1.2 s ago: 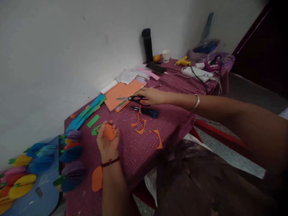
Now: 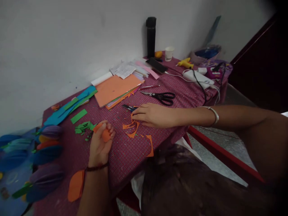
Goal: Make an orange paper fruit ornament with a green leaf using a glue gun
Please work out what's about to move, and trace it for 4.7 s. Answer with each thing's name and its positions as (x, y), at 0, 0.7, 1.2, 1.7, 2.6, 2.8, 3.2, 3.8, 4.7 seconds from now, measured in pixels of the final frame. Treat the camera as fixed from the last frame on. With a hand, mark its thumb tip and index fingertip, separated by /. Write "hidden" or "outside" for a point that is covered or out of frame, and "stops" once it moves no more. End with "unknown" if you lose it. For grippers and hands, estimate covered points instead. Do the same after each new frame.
angular orange paper scrap: (151, 146) (151, 146) (151, 146) (151, 146) (151, 151) (148, 150) (131, 99) (128, 108) hidden
curved orange paper scraps: (131, 129) (131, 129) (131, 129) (126, 130) (128, 122) stops
left hand: (108, 125)/(107, 124) (120, 129)/(115, 126) (109, 123)/(110, 127) (106, 124)/(105, 126) (104, 124)/(103, 126) (105, 124)/(104, 126) (103, 125)/(102, 126) (104, 125)/(104, 126) (106, 124)/(104, 126)
right hand: (140, 123)/(131, 120) (131, 131)/(123, 134) (130, 132)/(122, 131) (132, 138)/(132, 136) (150, 145)/(152, 146) (148, 143)/(152, 145) (134, 110)/(132, 109) (133, 108)/(133, 109) (125, 98)/(122, 98)

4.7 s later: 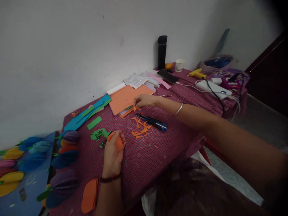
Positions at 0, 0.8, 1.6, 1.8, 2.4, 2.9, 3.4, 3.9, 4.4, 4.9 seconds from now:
stack of rounded orange paper cutouts: (117, 141) (116, 140) (131, 120) (138, 121) (139, 115) (142, 119) (144, 120) (141, 120) (140, 122) (139, 119)
left hand: (121, 132)/(119, 133) (120, 131)/(118, 133) (119, 109)/(135, 108) (126, 112)/(133, 109) (139, 117)/(138, 121) (140, 118)/(141, 118) (144, 120)/(141, 123) (144, 119)/(142, 121) (136, 117)/(139, 124) unknown
right hand: (137, 106)/(134, 106) (143, 118)/(140, 114) (142, 112)/(138, 111) (137, 121)/(138, 119) (140, 114)/(140, 116) (140, 111)/(143, 117) (139, 114)/(139, 117) (139, 116)/(140, 120) (139, 115)/(140, 121) (138, 118)/(141, 120)

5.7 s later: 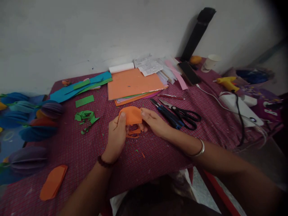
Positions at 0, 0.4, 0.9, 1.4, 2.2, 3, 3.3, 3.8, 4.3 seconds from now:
stack of rounded orange paper cutouts: (131, 116) (133, 117) (139, 114) (135, 115) (124, 121) (135, 118) (136, 118) (133, 117) (132, 115)
left hand: (125, 113)/(129, 124) (130, 113)/(133, 123) (141, 123)/(136, 132) (134, 116)/(132, 116) (130, 120)/(127, 118) (132, 117)/(133, 116) (136, 122)/(137, 114) (134, 119)/(134, 109) (124, 110)/(134, 116)
right hand: (139, 112)/(138, 120) (137, 115)/(140, 126) (134, 116)/(138, 119) (136, 113)/(137, 116) (142, 106)/(135, 108) (138, 113)/(141, 115) (138, 113)/(141, 115) (132, 122)/(137, 120) (138, 116)/(138, 119)

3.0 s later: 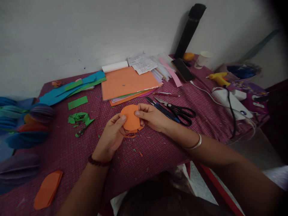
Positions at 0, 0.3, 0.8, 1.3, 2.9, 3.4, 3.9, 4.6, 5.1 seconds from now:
stack of rounded orange paper cutouts: (130, 118) (131, 118) (129, 117) (128, 115) (130, 124) stops
left hand: (128, 117)/(129, 116) (132, 122)/(132, 113) (130, 119)/(129, 109) (119, 111)/(130, 116) (146, 132)/(141, 115) (144, 130)/(140, 122) (142, 128)/(139, 122) (144, 128)/(141, 119) unknown
right hand: (133, 113)/(137, 115) (133, 113)/(136, 115) (128, 123)/(133, 119) (134, 116)/(134, 119) (130, 118)/(129, 118) (133, 117)/(131, 116) (137, 120)/(135, 118) (131, 117)/(136, 120) (133, 118)/(136, 118)

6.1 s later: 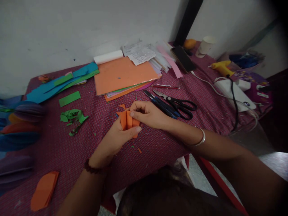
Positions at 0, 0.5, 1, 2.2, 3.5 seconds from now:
left hand: (142, 126)/(135, 124) (129, 117)/(130, 118) (129, 118)/(130, 119) (143, 125)/(138, 118) (143, 127)/(137, 114)
right hand: (129, 113)/(134, 116) (128, 115)/(132, 113) (130, 114)/(134, 113) (128, 120)/(131, 119) (125, 112)/(136, 117)

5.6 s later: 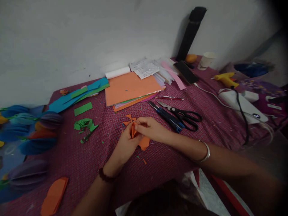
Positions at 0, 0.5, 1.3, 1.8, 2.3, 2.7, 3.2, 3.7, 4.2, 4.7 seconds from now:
stack of rounded orange paper cutouts: (134, 130) (128, 126) (138, 133) (132, 132) (134, 129) (152, 135) (149, 128) (146, 133) (126, 127) (109, 136)
smaller stack of rounded orange paper cutouts: hidden hidden hidden hidden hidden (165, 130) (164, 131) (165, 137) (162, 129) (151, 117)
left hand: (146, 132)/(143, 126) (140, 126)/(136, 128) (150, 135)/(144, 132) (148, 131)/(142, 126) (146, 132)/(141, 132) (157, 136)/(161, 133) (162, 130)/(159, 125) (159, 133)/(156, 129) (139, 134)/(137, 123) (121, 134)/(124, 131)
right hand: (135, 127)/(137, 131) (137, 122)/(139, 124) (161, 92)/(151, 102) (130, 106)/(132, 115) (135, 100)/(133, 103) (164, 137)/(164, 134) (167, 136)/(165, 131) (167, 139)/(167, 131) (164, 133)/(162, 135) (153, 119)/(148, 108)

